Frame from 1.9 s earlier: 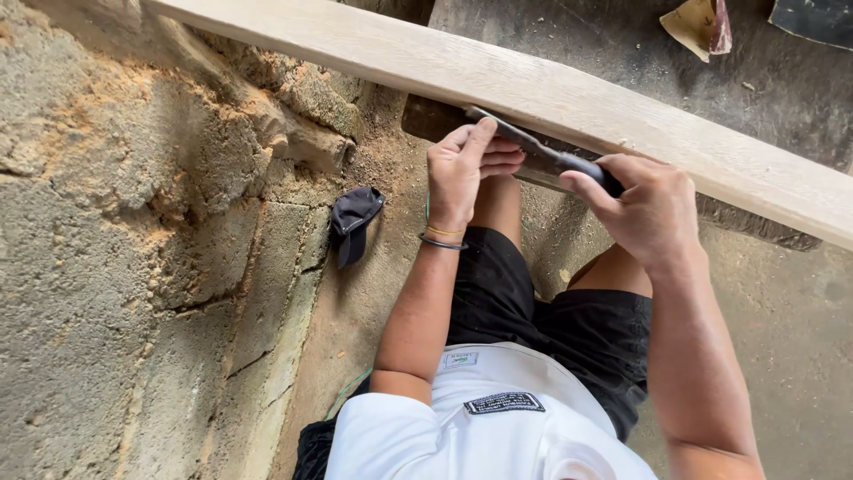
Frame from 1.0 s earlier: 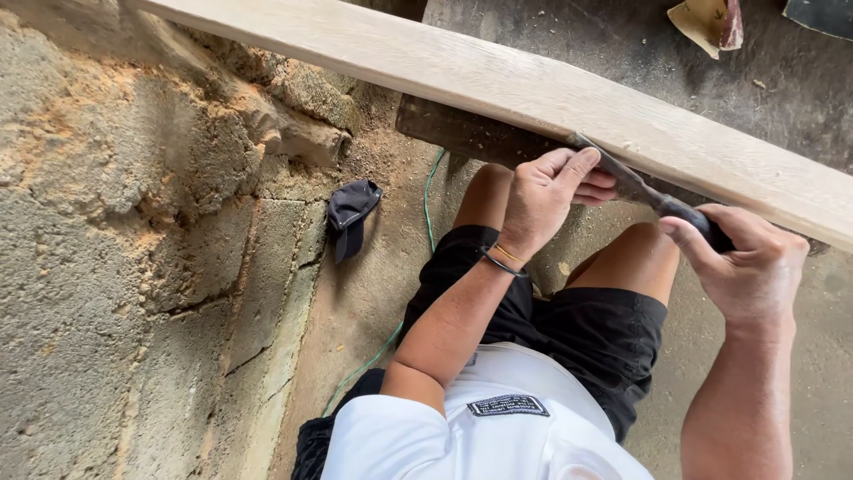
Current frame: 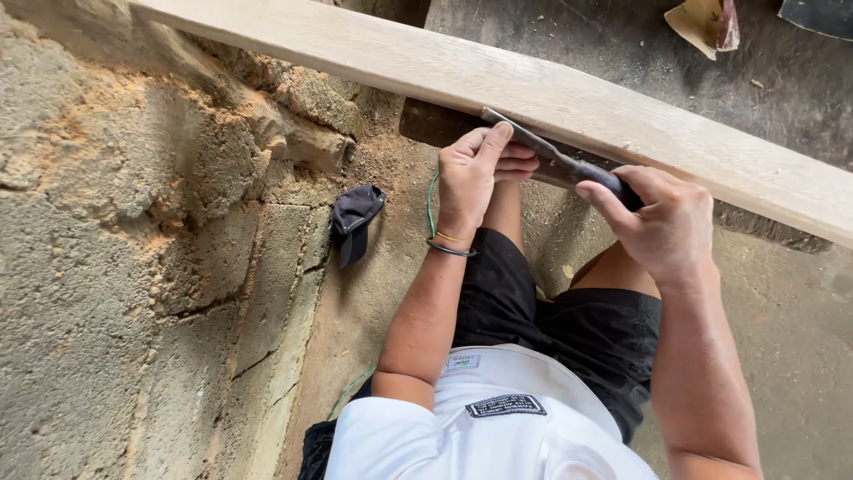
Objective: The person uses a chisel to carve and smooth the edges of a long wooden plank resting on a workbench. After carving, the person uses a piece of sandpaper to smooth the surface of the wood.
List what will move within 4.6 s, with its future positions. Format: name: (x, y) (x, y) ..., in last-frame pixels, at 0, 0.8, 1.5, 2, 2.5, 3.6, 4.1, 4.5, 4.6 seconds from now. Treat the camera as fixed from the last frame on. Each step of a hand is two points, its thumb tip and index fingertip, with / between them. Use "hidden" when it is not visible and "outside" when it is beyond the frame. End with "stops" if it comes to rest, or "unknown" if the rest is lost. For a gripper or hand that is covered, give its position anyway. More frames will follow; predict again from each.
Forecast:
blue-handled chisel: (569, 164) (567, 157) (676, 205) (663, 201) (643, 193) (637, 195) (624, 189) (622, 183) (599, 172)
left hand: (507, 127)/(519, 145) (504, 119)/(519, 135) (616, 165)/(626, 179) (599, 160)/(608, 173) (579, 153)/(591, 165) (574, 152)/(585, 167) (561, 147)/(574, 159) (557, 142)/(569, 155) (536, 138)/(549, 146)
right hand: (583, 188)/(608, 183) (578, 179)/(600, 174) (686, 221)/(715, 218) (670, 217)/(702, 215) (652, 210)/(676, 209) (648, 213)/(668, 213) (634, 207)/(654, 204) (629, 202)/(648, 196) (608, 194)/(630, 194)

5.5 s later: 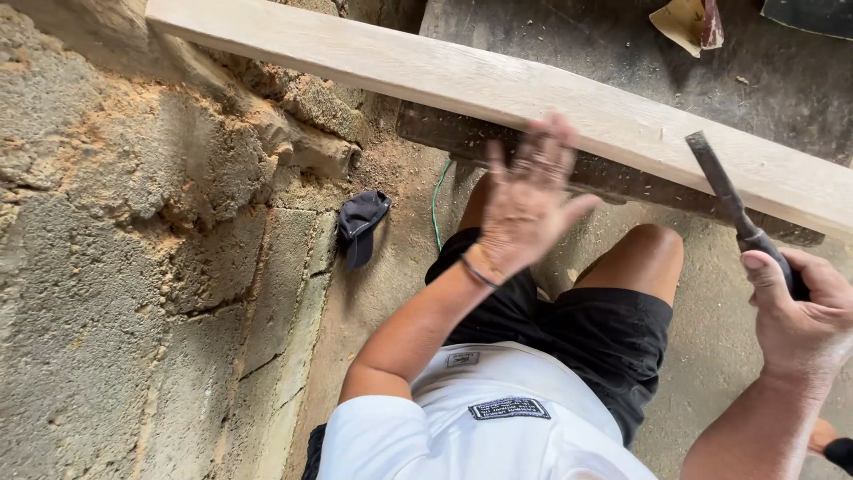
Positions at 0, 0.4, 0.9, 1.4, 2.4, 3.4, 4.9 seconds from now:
blue-handled chisel: (746, 229) (672, 201) (646, 183) (624, 178) (692, 212) (667, 198) (587, 169)
left hand: (607, 204)/(570, 131) (569, 177)/(560, 150) (568, 141)/(576, 152) (546, 138)/(555, 148) (617, 168)/(620, 178) (593, 162)/(599, 170) (525, 128)/(531, 136)
right hand: (750, 251)/(763, 253) (684, 218)/(708, 212) (662, 201)/(692, 197) (638, 196)/(664, 194) (699, 232)/(728, 225) (680, 222)/(706, 218) (612, 190)/(636, 209)

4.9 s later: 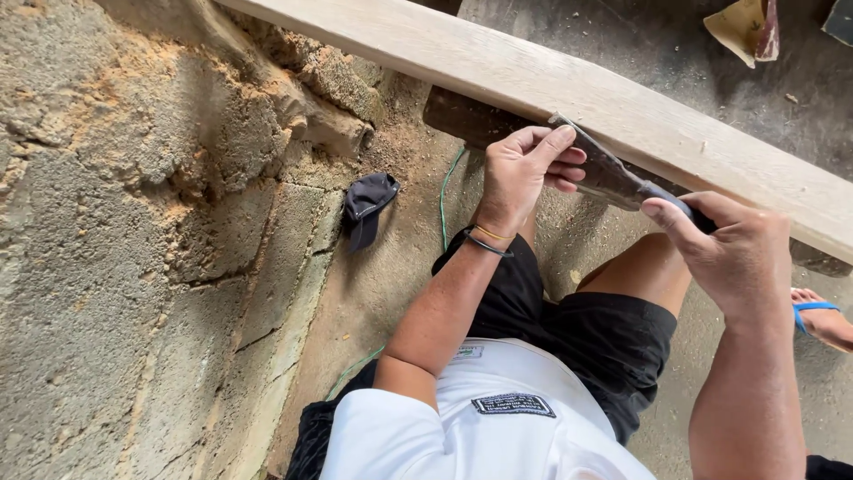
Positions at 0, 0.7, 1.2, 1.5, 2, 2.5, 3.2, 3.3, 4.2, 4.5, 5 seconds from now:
blue-handled chisel: (637, 184) (551, 144) (574, 147) (533, 128) (640, 17) (643, 31) stops
folded red and tan sandpaper: (746, 31) (746, 31) (746, 31) (746, 31) hidden hidden (673, 155) (712, 176) (666, 172) (579, 135) (558, 121)
left hand: (568, 132)/(572, 140) (479, 102)/(488, 111) (497, 107)/(503, 117) (418, 95)/(441, 102) (694, 244)/(686, 166) (480, 62)/(452, 8) outside/(436, 5) outside/(430, 24) outside/(438, 21) outside/(435, 23) outside/(432, 21)
right hand: (652, 205)/(674, 227) (559, 167)/(583, 179) (580, 168)/(603, 180) (542, 153)/(558, 151) (693, 26)/(710, 4) (798, 66)/(785, 73) (663, 151)/(682, 158) (694, 171)/(725, 176) (645, 164)/(693, 174) (556, 133)/(589, 132) (535, 116)/(574, 119)

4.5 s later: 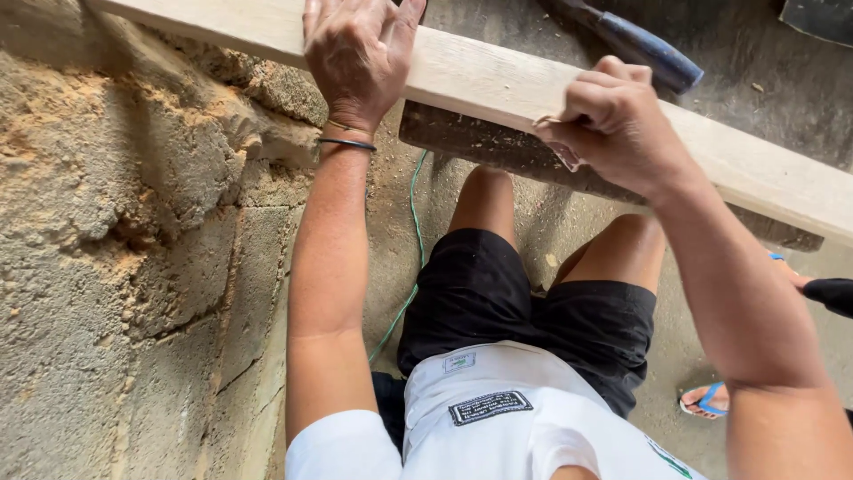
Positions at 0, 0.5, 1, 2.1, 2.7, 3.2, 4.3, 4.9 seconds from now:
folded red and tan sandpaper: (558, 140) (535, 129) (506, 123) (581, 154) (620, 173) (533, 143) (753, 197) (661, 160)
left hand: outside/(396, 35) outside/(392, 33) outside/(389, 31) outside/(392, 27) (411, 1)/(392, 33) outside/(388, 22) outside/(391, 32) outside/(389, 32)
right hand: (536, 140)/(570, 138) (514, 126)/(555, 127) (485, 118)/(534, 121) (560, 148)/(597, 166) (600, 164)/(623, 179) (513, 133)/(553, 142) (721, 190)/(771, 203) (622, 156)/(665, 166)

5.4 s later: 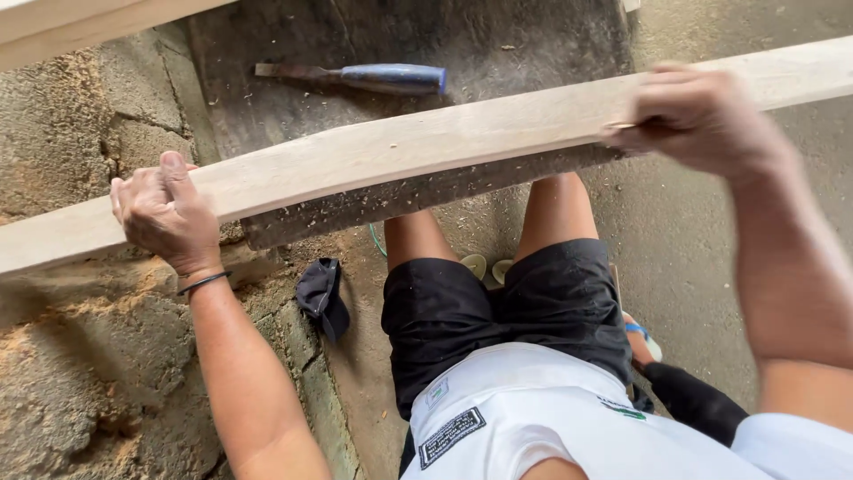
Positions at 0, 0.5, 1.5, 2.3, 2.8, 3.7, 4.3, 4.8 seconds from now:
folded red and tan sandpaper: (624, 132) (553, 145) (429, 179) (296, 204) (453, 164) (850, 95) (742, 120) (726, 119)
left hand: (164, 155)/(186, 175) (169, 156)/(187, 176) (163, 160)/(179, 175) (153, 166)/(181, 178) (170, 153)/(181, 173) (615, 153)/(587, 84) stops
right hand: (606, 134)/(669, 135) (534, 153)/(573, 146) (412, 177)/(448, 175) (279, 203)/(303, 195) (430, 166)/(460, 165) (820, 95)/(838, 91) (717, 120)/(729, 125) (709, 121)/(721, 129)

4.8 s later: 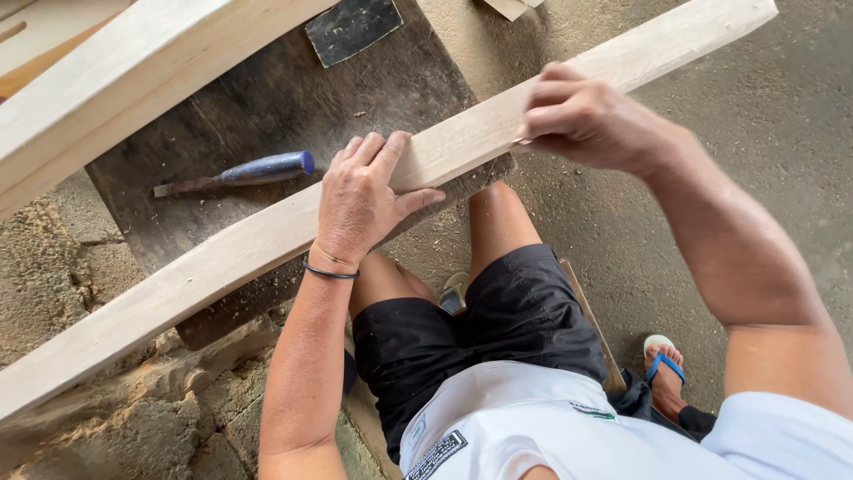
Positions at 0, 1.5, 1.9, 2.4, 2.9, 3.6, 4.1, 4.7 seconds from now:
folded red and tan sandpaper: (533, 140) (627, 96) (818, 23) (761, 41) (668, 72) (644, 70) (700, 48) (730, 26)
right hand: (518, 146)/(534, 148) (612, 97)/(617, 90) outside (774, 3)/(790, 22) (689, 39)/(687, 65) (632, 94)/(668, 60) (686, 72)/(716, 38) (709, 51)/(733, 22)

